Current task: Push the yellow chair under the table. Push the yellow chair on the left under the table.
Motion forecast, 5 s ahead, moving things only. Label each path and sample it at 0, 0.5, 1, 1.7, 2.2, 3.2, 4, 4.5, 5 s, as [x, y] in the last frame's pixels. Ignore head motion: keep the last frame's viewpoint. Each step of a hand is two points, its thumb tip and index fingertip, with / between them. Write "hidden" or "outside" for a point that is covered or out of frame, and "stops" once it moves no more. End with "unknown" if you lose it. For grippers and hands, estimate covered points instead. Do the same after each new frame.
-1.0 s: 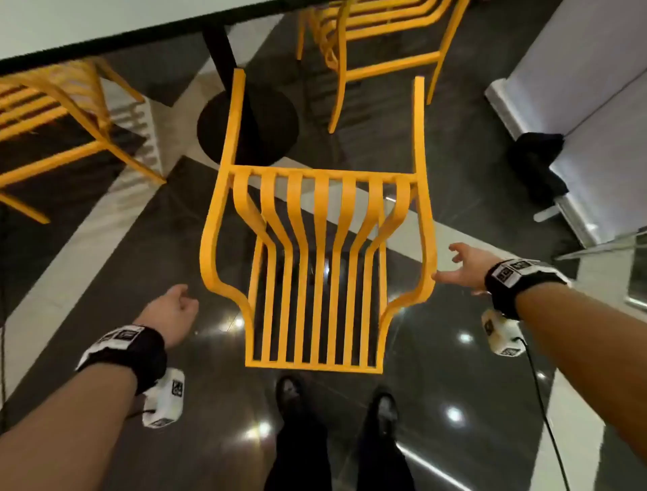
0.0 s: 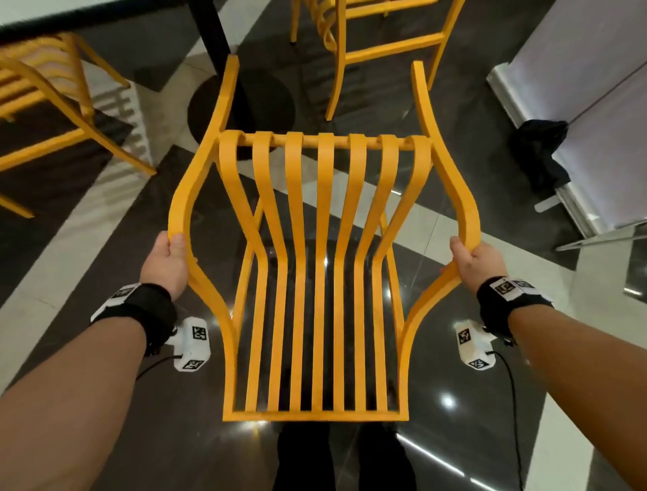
yellow slatted armchair: [321, 258] [312, 310] [309, 306] [326, 286] [319, 270] [206, 148] [192, 53] [159, 51] [301, 170]
left hand: [178, 233]/[185, 241] [175, 269]/[134, 240] [263, 445]/[243, 454] [282, 440]/[266, 454] [285, 401]/[243, 403] [104, 240]/[115, 230] [77, 127]/[89, 121] [47, 106]/[35, 82] unknown
right hand: [452, 236]/[454, 267] [455, 172]/[463, 214] [466, 154]/[470, 182] [474, 452]/[477, 383] [480, 338]/[471, 301] [363, 151]/[368, 152] [318, 55]/[329, 67] [314, 55]/[319, 42] unknown

